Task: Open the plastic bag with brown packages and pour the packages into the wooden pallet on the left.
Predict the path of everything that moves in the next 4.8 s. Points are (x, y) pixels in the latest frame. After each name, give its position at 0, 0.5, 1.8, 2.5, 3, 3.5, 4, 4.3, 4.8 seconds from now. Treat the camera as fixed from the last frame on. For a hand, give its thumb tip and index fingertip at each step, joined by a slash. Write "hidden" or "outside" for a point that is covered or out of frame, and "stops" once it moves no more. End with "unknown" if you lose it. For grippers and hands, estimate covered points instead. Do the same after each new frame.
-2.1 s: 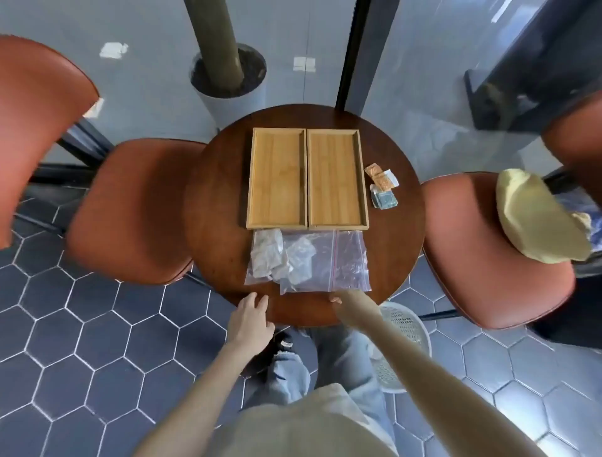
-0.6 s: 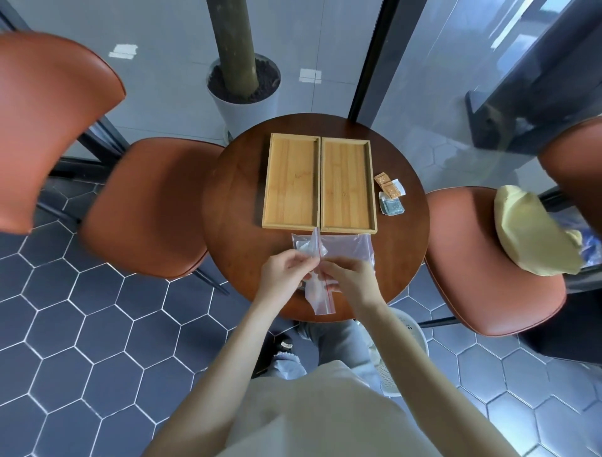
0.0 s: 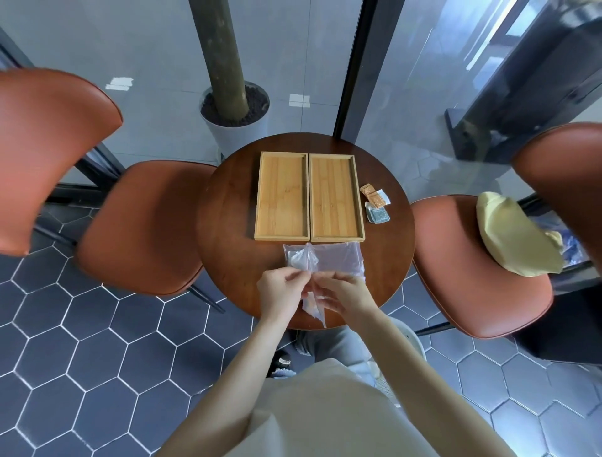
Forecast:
clear zip bag (brown packets' bag): (309, 283) (318, 278) (324, 273) (327, 212) (300, 203) (293, 192) (293, 184) (301, 187) (299, 244)
bunch of brown packets: hidden (315, 277) (299, 292) (328, 258) (317, 236) (294, 211) (277, 195) (282, 199) (282, 199)
left hand: (308, 273)/(309, 274) (288, 262)/(286, 266) (315, 250)/(323, 240) (272, 181)/(288, 193) (265, 242)/(250, 224) (276, 264)/(250, 231) (275, 264)/(251, 232) (274, 265)/(250, 231) (284, 237)/(284, 250)
right hand: (314, 279)/(310, 281) (352, 257)/(349, 258) (365, 256)/(350, 257) (340, 244)/(332, 241) (322, 231)/(319, 227) (310, 199)/(307, 197) (305, 177)/(300, 175) (324, 189)/(316, 188) (338, 238)/(333, 236)

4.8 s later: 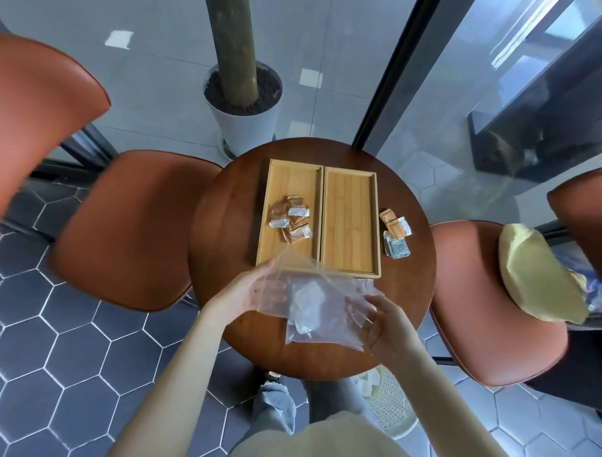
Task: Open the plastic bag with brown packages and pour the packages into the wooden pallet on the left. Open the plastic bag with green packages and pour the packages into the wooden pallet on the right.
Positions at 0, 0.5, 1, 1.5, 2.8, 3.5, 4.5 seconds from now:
clear zip bag (brown packets' bag): (310, 294) (278, 308) (244, 306) (239, 303) stops
clear zip bag (green packets' bag): (329, 313) (329, 313) (329, 313) (329, 313) (331, 310) (333, 309) (330, 332)
left hand: (292, 285)/(291, 294) (240, 316)/(242, 300) (205, 305)/(184, 296) (274, 313)/(272, 288) (280, 319)/(272, 291) (278, 310)/(276, 287) (334, 322)/(332, 330)
right hand: (359, 296)/(352, 293) (347, 289)/(318, 300) (277, 328)/(281, 322) (279, 323)/(277, 323) (358, 324)/(376, 310) (333, 308)/(330, 310) (333, 334)/(331, 337)

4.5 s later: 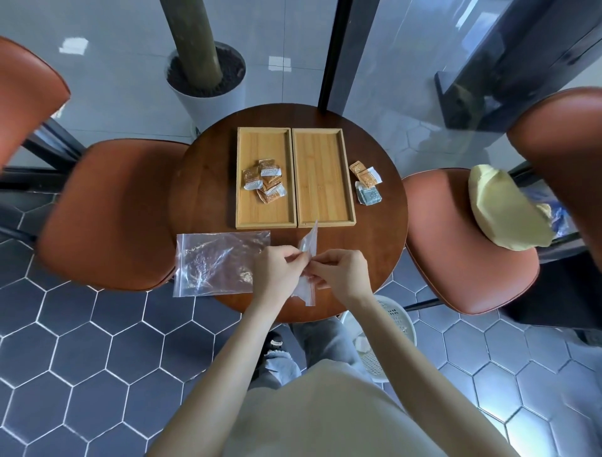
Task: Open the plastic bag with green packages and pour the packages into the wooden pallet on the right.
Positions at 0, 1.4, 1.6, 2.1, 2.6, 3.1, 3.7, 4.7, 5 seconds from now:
clear zip bag (green packets' bag): (307, 266) (301, 268) (309, 266) (339, 271) (336, 233) (328, 209) (322, 169) (347, 171) (351, 184)
bunch of green packets: hidden (296, 266) (301, 265) (329, 273) (340, 267) (335, 222) (328, 174) (318, 188) (318, 188)
left hand: (307, 251)/(307, 260) (273, 253)/(267, 244) (284, 254)/(286, 256) (322, 243)/(324, 249) (292, 232)/(298, 232) (288, 291)/(288, 242) (292, 306)/(286, 245) stops
right hand: (308, 263)/(306, 266) (343, 256)/(336, 246) (337, 252)/(332, 247) (329, 258)/(310, 264) (348, 271)/(338, 269) (346, 240)/(343, 237) (340, 181)/(339, 182) (371, 166)/(371, 169) (376, 201)/(382, 204)

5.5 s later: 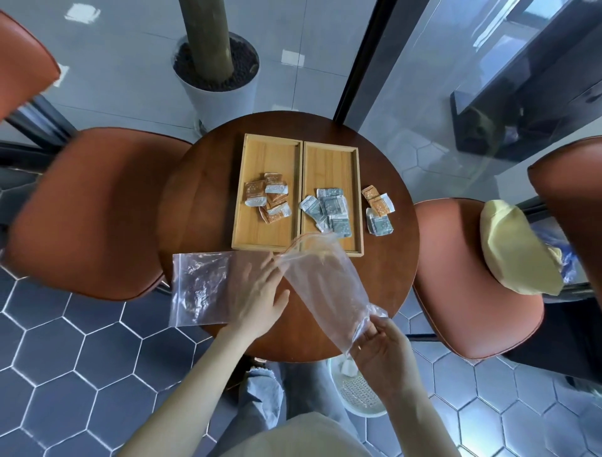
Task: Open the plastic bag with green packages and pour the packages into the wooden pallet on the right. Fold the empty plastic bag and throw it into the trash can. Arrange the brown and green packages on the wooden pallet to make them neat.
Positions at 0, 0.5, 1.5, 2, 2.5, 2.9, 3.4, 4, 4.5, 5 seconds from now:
clear zip bag (green packets' bag): (327, 290) (270, 305) (234, 303) (228, 286) (216, 280) (219, 279) stops
left hand: (289, 288)/(289, 263) (232, 295)/(236, 285) (189, 309)/(192, 307) (182, 288)/(184, 288) (171, 284)/(143, 269) (164, 282)/(152, 257) (204, 301)/(202, 256) (232, 240)/(228, 237) (352, 190)/(345, 193) (368, 197)/(364, 186)
right hand: (366, 316)/(357, 310) (306, 345)/(305, 334) (282, 268)/(279, 277) (271, 310)/(277, 295) (261, 295)/(262, 284) (260, 297)/(264, 288) (250, 304)/(253, 272) (298, 255)/(286, 254) (381, 205)/(377, 209) (381, 208)/(393, 202)

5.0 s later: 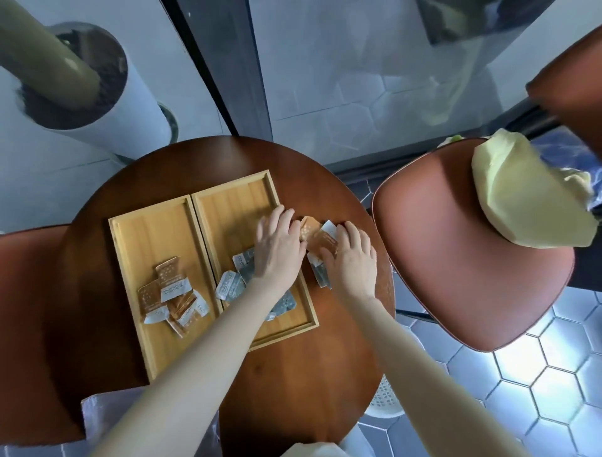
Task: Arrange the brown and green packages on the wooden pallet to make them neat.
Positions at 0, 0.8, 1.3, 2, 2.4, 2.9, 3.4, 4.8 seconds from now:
bunch of brown packets: (173, 297) (173, 297) (173, 297) (162, 275) (162, 271) stops
single brown packet: (309, 228) (216, 286) (169, 344) stops
single brown packet: (325, 240) (256, 280) (191, 342) (200, 337) stops
single green packet: (318, 272) (318, 272) (318, 272) (318, 272) (318, 272) (318, 272) (318, 272) (258, 213)
left hand: (303, 239)/(295, 220) (208, 294)/(209, 288) (170, 356)/(154, 328) (179, 323)/(164, 294) (173, 302)/(157, 271) (213, 290)/(215, 281) (314, 268)/(309, 233) (234, 271)/(227, 252)
right hand: (325, 247)/(341, 225) (264, 273)/(260, 267) (195, 325)/(182, 300) (180, 317)/(187, 275) (190, 340)/(197, 309) (237, 299)/(234, 291) (335, 280)/(350, 260) (268, 237)/(264, 216)

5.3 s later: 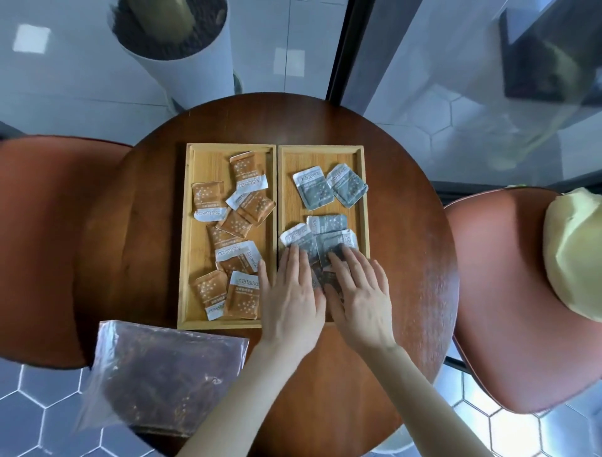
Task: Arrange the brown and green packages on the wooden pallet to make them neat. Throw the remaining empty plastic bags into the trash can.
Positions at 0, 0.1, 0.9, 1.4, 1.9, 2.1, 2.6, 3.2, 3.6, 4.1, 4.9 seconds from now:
clear zip bag (brown packets' bag): (164, 379) (164, 379) (164, 379) (164, 379) (164, 379) (164, 379) (164, 379) (156, 390) outside outside outside
clear zip bag (green packets' bag): (164, 379) (164, 379) (164, 379) (164, 379) (164, 379) (164, 379) (164, 379) (156, 390) outside outside outside
single brown packet: (212, 293) (212, 293) (206, 287) (208, 275) (204, 282) stops
left hand: (321, 284)/(303, 252) (318, 269)/(303, 230) (255, 304)/(233, 275) (237, 305)/(218, 282) (207, 317)/(194, 286) (174, 353)/(172, 329) (117, 394)/(47, 404) (82, 419)/(74, 424) outside outside outside/(197, 413)
right hand: (331, 282)/(333, 257) (331, 289)/(337, 262) (316, 215)/(333, 182) (237, 247)/(245, 208) (306, 227)/(320, 199) (303, 268)/(313, 244) (221, 409)/(223, 374) (220, 416)/(227, 370) (233, 402)/(241, 368) outside outside/(297, 421)

